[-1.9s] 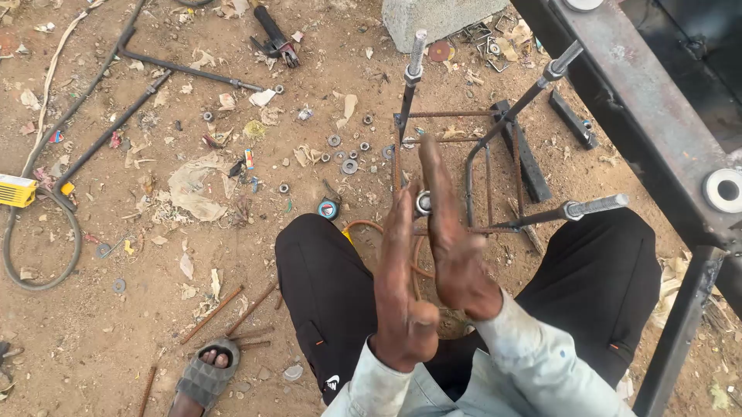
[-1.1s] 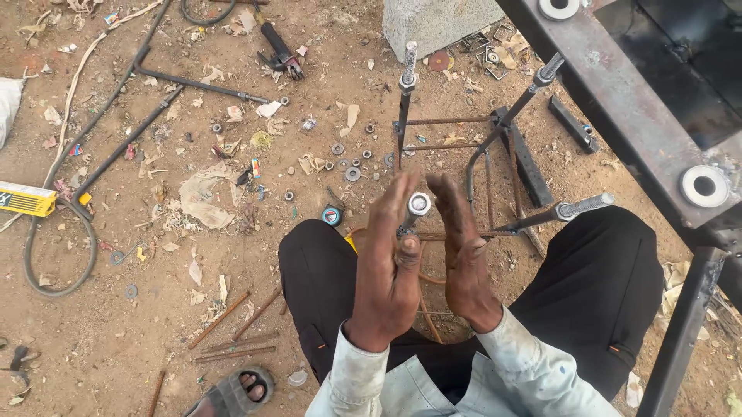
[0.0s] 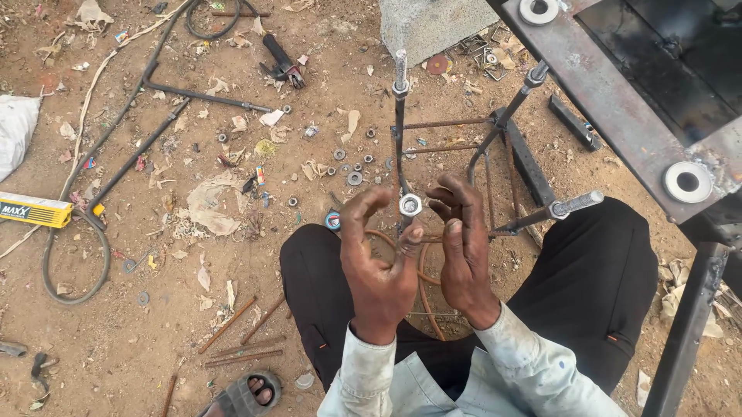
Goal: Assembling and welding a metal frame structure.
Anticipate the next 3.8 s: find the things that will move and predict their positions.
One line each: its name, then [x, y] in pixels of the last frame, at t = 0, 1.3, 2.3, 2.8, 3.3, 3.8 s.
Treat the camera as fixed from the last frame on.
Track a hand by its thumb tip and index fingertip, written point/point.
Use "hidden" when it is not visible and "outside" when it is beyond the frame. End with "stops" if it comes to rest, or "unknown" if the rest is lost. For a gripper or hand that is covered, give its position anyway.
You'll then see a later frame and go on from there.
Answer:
left hand: [420, 225]/[384, 192] [374, 244]/[364, 213] [365, 243]/[378, 216] [348, 204]/[363, 181] [375, 128]/[375, 112] [400, 98]/[403, 69]
right hand: [457, 220]/[450, 177] [417, 229]/[418, 186] [393, 235]/[407, 188] [425, 214]/[410, 185] [403, 228]/[393, 185] [416, 225]/[400, 189]

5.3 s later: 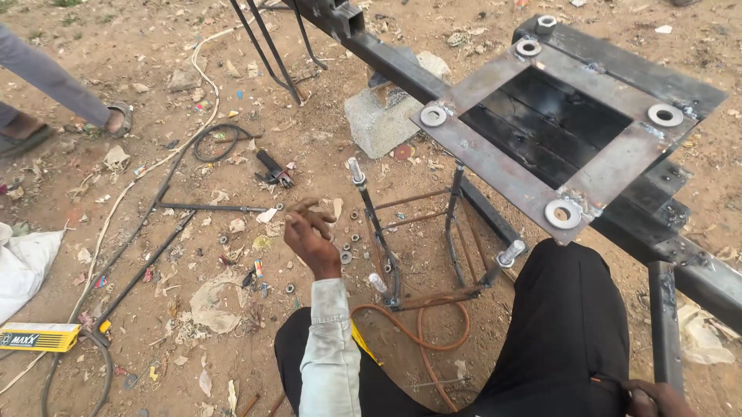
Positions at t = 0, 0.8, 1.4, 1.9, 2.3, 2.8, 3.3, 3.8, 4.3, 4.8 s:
silver hex nut: [359, 180] [359, 180] [357, 175] [358, 176] [360, 174] [361, 177] [364, 170] [362, 170] [361, 162] [366, 166]
silver hex nut: [504, 259] [504, 259] [501, 256] [503, 256] [506, 254] [507, 257] [517, 241] [510, 247] stops
left hand: [289, 218]/[317, 206] [335, 190]/[335, 167] [367, 177]/[360, 157] [360, 185]/[359, 174] [361, 185]/[355, 164] [371, 185]/[358, 161] [372, 180]/[357, 159] [346, 188]/[331, 181] [314, 185]/[315, 166] [349, 180]/[341, 147]
right hand: [634, 391]/[625, 384] [545, 301]/[540, 284] [480, 264]/[507, 249] [498, 272]/[500, 246] [500, 269]/[506, 246] [513, 270]/[506, 252] [523, 252]/[532, 239] [564, 233]/[587, 241] [532, 245]/[557, 232] [494, 262]/[524, 226]

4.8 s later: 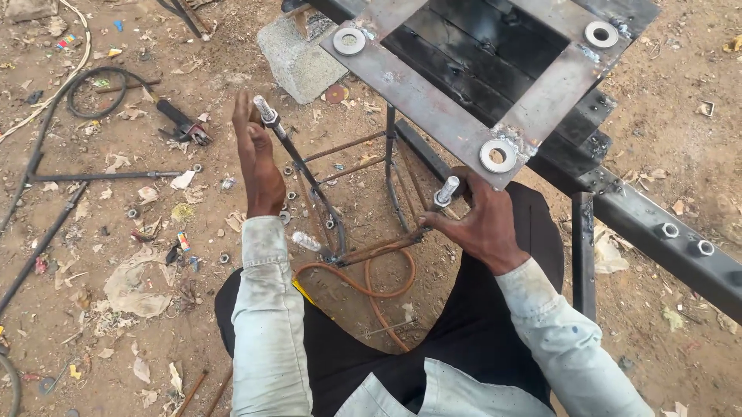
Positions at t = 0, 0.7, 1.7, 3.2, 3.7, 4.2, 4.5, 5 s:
silver hex nut: [270, 117] [265, 111] [264, 113] [264, 109] [264, 109] [262, 103] stops
silver hex nut: [442, 199] [444, 197] [450, 194] [455, 193] [450, 196] [454, 190] [454, 191] [461, 190]
left hand: [244, 137]/[234, 93] [203, 145]/[194, 107] [232, 143]/[232, 98] [196, 134]/[201, 92] [220, 134]/[230, 84] [213, 127]/[227, 80] [205, 123]/[211, 84] [214, 123]/[233, 79]
right hand: [426, 215]/[455, 173] [453, 198]/[492, 172] [442, 203]/[477, 167] [440, 208]/[481, 176] [425, 211]/[460, 173] [441, 206]/[478, 178] [436, 209]/[469, 169] [440, 203]/[475, 163]

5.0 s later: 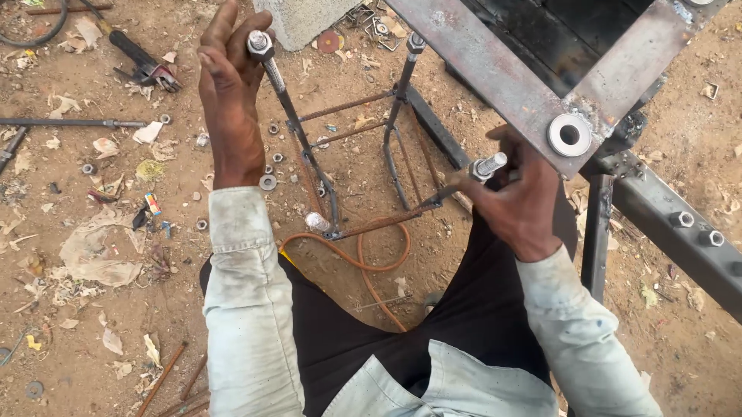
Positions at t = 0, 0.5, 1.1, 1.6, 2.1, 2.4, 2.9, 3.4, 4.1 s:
left hand: [200, 70]/[219, 10] [194, 68]/[231, 12] [156, 63]/[196, 40] [261, 45]/outside [280, 44]/[276, 29] [287, 36]/[237, 33] [271, 38]/[267, 7] [272, 30]/[251, 9] [289, 21]/[222, 7]
right hand: [460, 183]/[503, 141] [489, 178]/[539, 168] [562, 145]/[599, 153] [468, 190]/[516, 147] [470, 176]/[517, 134] [466, 181]/[503, 150] [484, 181]/[494, 143] [459, 174]/[509, 131] [534, 153]/[566, 152]

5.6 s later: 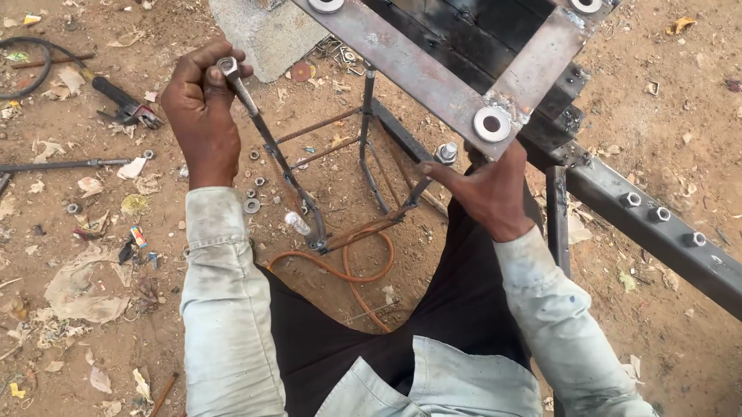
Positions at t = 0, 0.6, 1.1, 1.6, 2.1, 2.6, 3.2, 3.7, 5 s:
welded rod frame with threaded ends: [336, 180] [330, 184] [330, 181] [335, 179] [334, 179] [333, 180] [336, 180] [335, 182] [357, 184]
left hand: [221, 62]/[232, 46] [224, 65]/[207, 32] [226, 64]/[210, 34] [233, 64]/[225, 39] [245, 59]/[215, 48] [250, 64]/[216, 59] [260, 57]/[228, 52] [251, 61]/[224, 50] [247, 70]/[229, 50]
right hand: [422, 172]/[462, 134] [503, 133]/[531, 131] [461, 163]/[492, 153] [431, 161]/[463, 152] [444, 154]/[482, 144] [496, 141]/[508, 141] [440, 158]/[469, 146] [443, 156]/[471, 137] [440, 165]/[455, 140]

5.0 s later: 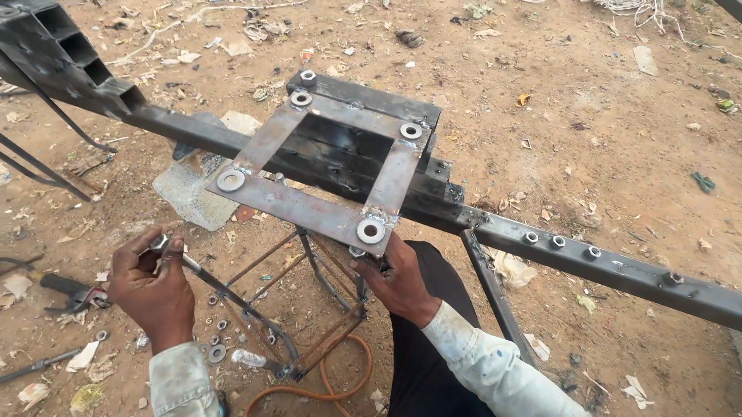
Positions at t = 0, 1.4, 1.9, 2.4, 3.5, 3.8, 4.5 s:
welded rod frame with threaded ends: [290, 301] [278, 300] [277, 306] [274, 305] [268, 310] [262, 313] [268, 301]
silver hex nut: [158, 242] hidden hidden hidden [402, 278] [395, 295] [392, 310]
left hand: [178, 239]/[160, 229] [346, 255]/[344, 232] [367, 255]/[352, 236] [354, 263]/[341, 241] [371, 257]/[353, 236] [380, 250]/[348, 240] [365, 260]/[350, 240]
right hand: [352, 264]/[357, 241] [371, 254]/[371, 241] [382, 236]/[382, 237] [368, 253]/[374, 242] [405, 242]/[381, 247] [400, 274]/[380, 272] [398, 288]/[379, 296]

